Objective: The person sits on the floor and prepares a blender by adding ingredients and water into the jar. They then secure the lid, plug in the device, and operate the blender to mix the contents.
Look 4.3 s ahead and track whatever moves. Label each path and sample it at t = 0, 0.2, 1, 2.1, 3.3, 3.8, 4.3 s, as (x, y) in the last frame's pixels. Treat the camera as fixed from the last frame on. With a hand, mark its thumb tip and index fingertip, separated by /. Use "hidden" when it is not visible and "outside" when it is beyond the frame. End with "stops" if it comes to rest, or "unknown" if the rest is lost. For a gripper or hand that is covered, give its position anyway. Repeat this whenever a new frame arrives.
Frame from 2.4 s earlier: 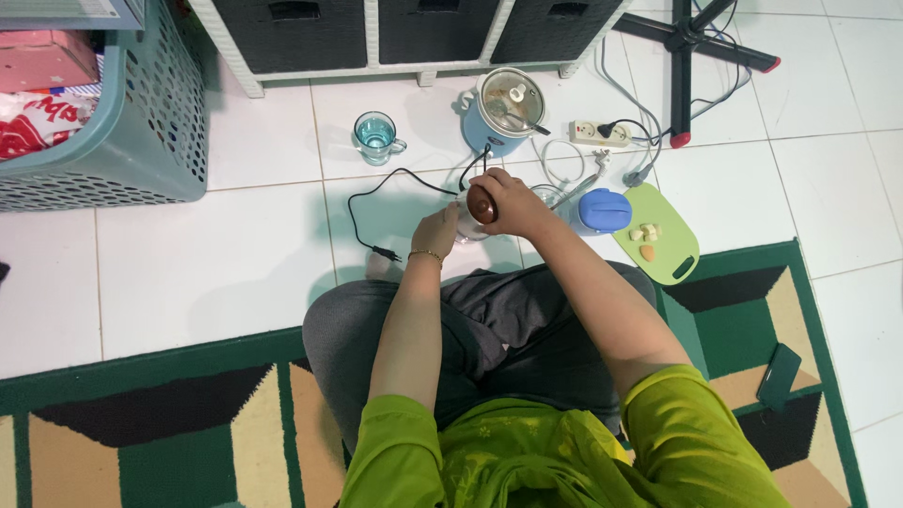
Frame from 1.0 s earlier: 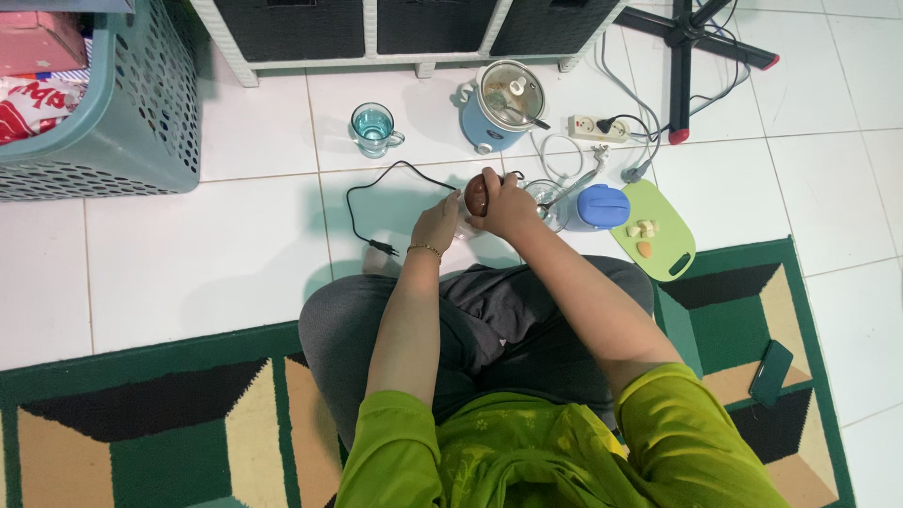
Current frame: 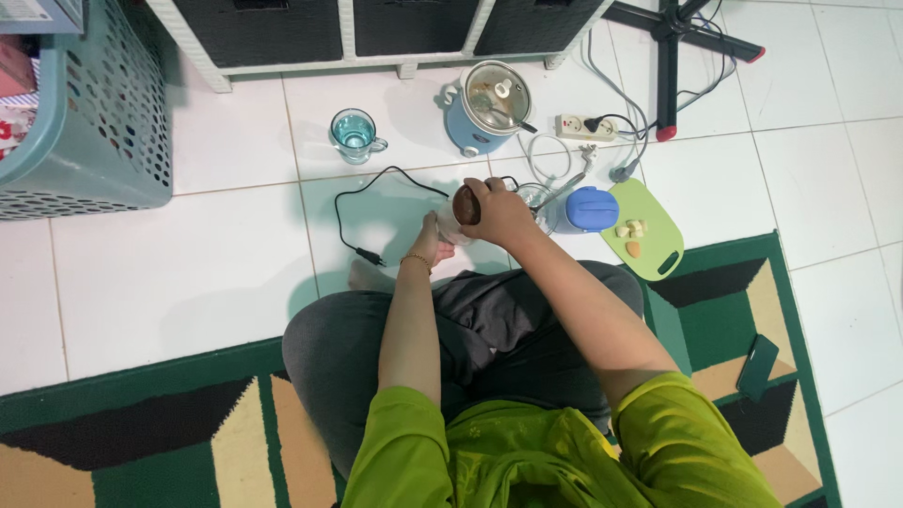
brown-topped blender motor: (466, 206) (464, 207) (477, 218) (477, 218) (498, 215) (490, 221) (488, 230)
black power plug with cord: (370, 257) (370, 257) hidden (399, 236) (578, 129) (622, 102) (596, 119)
left hand: (432, 210)/(441, 221) (433, 213)/(445, 226) (359, 241)/(344, 244) (392, 216)/(365, 213) (524, 226)/(532, 184) (509, 220)/(503, 189) (507, 215)/(501, 193)
right hand: (465, 234)/(470, 180) (463, 234)/(471, 180) (563, 224)/(564, 205) (549, 229)/(547, 214) (562, 141)/(557, 129) (613, 106)/(619, 100) (589, 121)/(598, 131)

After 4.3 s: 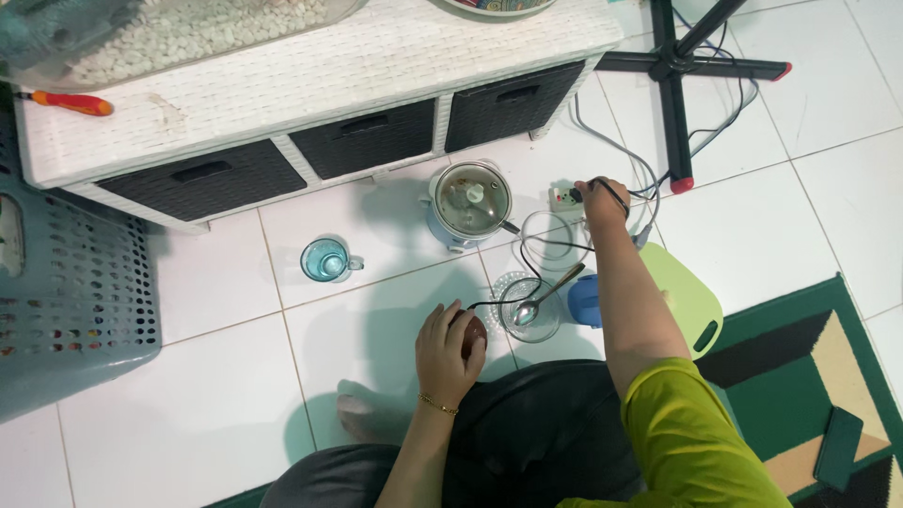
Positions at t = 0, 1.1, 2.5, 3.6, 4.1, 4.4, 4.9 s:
brown-topped blender motor: (471, 334) (472, 340) (468, 353) (458, 325) (457, 309) stops
clear blender jar: hidden hidden hidden (451, 356) (454, 343) (454, 337) (453, 333)
left hand: (479, 338)/(469, 312) (473, 342)/(468, 318) (456, 348)/(457, 323) (417, 328)/(428, 306) (419, 315)/(425, 297) (415, 315)/(426, 298) (416, 322)/(424, 308)
right hand: (577, 184)/(590, 191) (568, 187)/(580, 194) (552, 228)/(565, 217) (464, 358)/(472, 298) (471, 343)/(465, 315) (485, 312)/(470, 308) (487, 301)/(479, 300)

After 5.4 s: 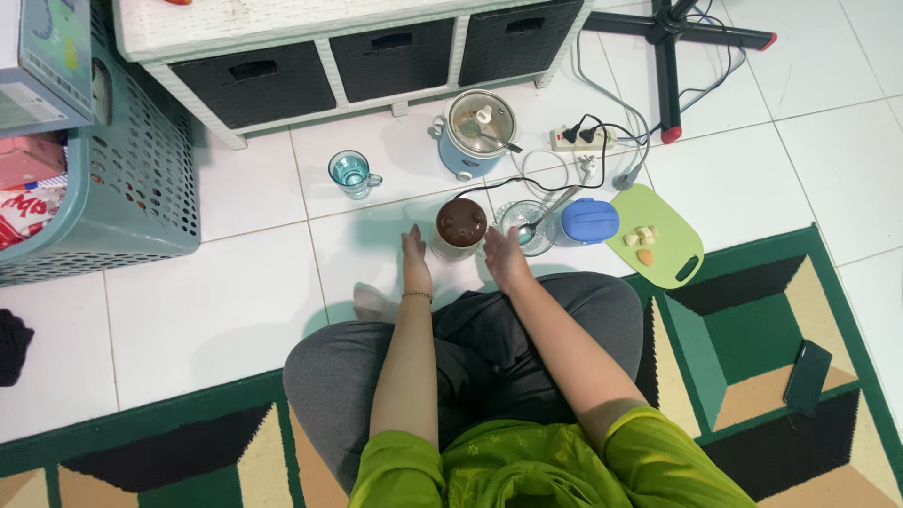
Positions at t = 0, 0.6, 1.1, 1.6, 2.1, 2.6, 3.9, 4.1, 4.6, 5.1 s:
left hand: (402, 235)/(415, 226) (382, 238)/(416, 220) (413, 224)/(435, 214) (458, 205)/(453, 188) (481, 203)/(485, 192) stops
right hand: (513, 227)/(488, 227) (540, 222)/(497, 217) (523, 220)/(491, 216) (463, 208)/(454, 183) (444, 222)/(441, 190) (445, 220)/(443, 189) (441, 227)/(451, 211) stops

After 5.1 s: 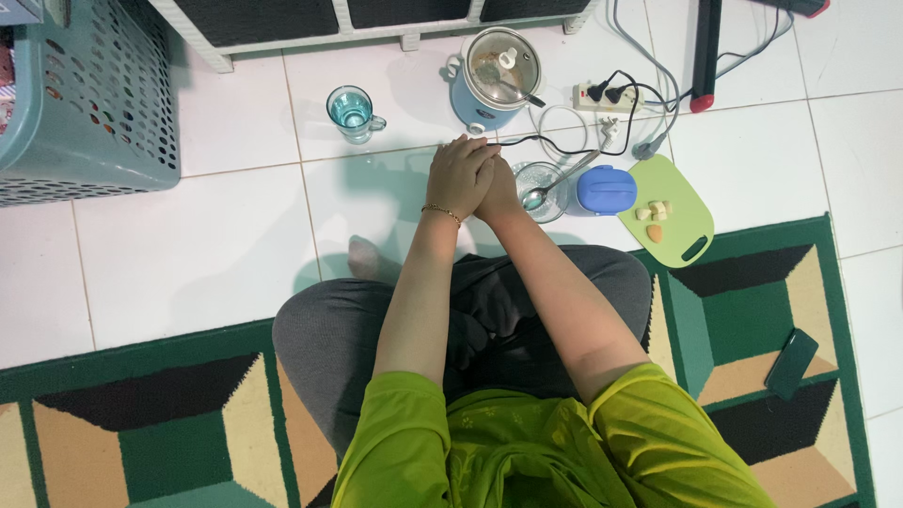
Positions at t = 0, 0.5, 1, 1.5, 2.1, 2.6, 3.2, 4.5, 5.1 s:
left hand: (488, 162)/(495, 150) (488, 162)/(496, 150) (488, 161)/(496, 150) (488, 162)/(496, 152) (487, 162)/(496, 152) (487, 163)/(496, 151) (473, 162)/(467, 130) (428, 170)/(447, 161) (392, 182)/(439, 167)
right hand: (447, 181)/(462, 175) (450, 179)/(463, 176) (452, 177)/(466, 173) (456, 175)/(468, 171) (457, 175)/(468, 170) (457, 176)/(467, 163) (451, 170)/(450, 152) (532, 158)/(493, 157) (553, 173)/(503, 170)

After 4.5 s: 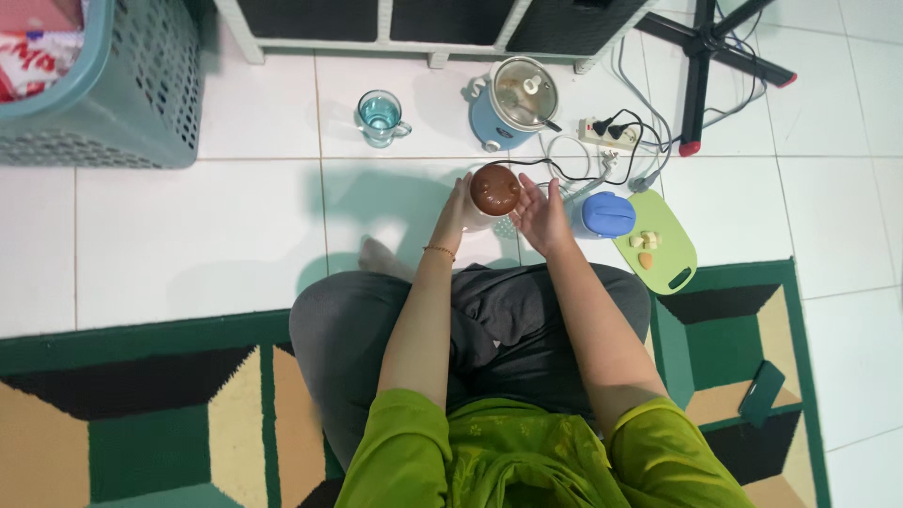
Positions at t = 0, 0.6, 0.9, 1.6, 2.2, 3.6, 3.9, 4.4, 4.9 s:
brown-topped blender motor: (495, 190) (497, 198) (497, 198) (498, 201) (479, 182) (429, 197) stops
translucent round plastic lid: hidden hidden hidden hidden (502, 210) (483, 205) (480, 204) (481, 205) (499, 196)
left hand: (458, 178)/(473, 173) (425, 184)/(468, 176) (452, 189)/(474, 178) (513, 230)/(479, 179) (502, 207)/(459, 166) (453, 209)/(403, 189) (435, 231)/(412, 233) (458, 235)/(454, 218) (456, 234)/(450, 217)
right hand: (556, 178)/(518, 174) (573, 194)/(526, 186) (567, 194)/(522, 187) (553, 199)/(515, 193) (556, 198)/(523, 188) (470, 238)/(478, 183) (471, 238)/(476, 182) (470, 237)/(476, 183) (486, 225)/(495, 173)

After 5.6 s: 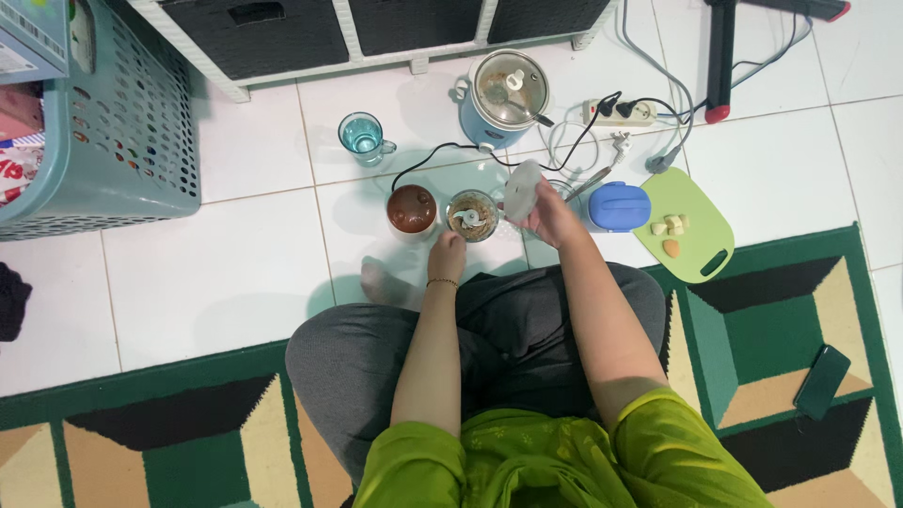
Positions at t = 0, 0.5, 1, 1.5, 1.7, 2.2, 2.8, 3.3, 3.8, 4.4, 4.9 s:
translucent round plastic lid: (522, 190) (489, 208) (395, 181) (302, 134) (302, 133) (302, 144) (313, 152) (314, 155) (314, 154) (321, 151) (323, 150)
blue glass mug: (363, 137) (363, 137) (363, 137) (371, 135) (374, 140) (420, 119) (530, 177) (517, 191) (500, 197) (486, 198) (470, 204)
left hand: (455, 238)/(460, 237) (448, 204)/(461, 206) (361, 187)/(372, 184) (288, 171)/(296, 166) (288, 170)/(298, 167) (284, 181)/(295, 177) (293, 186)/(300, 178) (293, 185)/(301, 180) (294, 185)/(302, 180) (301, 183)/(312, 177) (302, 181)/(314, 175)
right hand: (537, 183)/(518, 168) (525, 180)/(472, 194) (438, 146)/(403, 168) (396, 150)/(385, 138) (392, 152)/(394, 148) (447, 124)/(449, 133) (554, 181)/(557, 193) (538, 192)/(549, 198) (521, 196)/(534, 196) (507, 197)/(520, 196) (490, 202)/(506, 200)

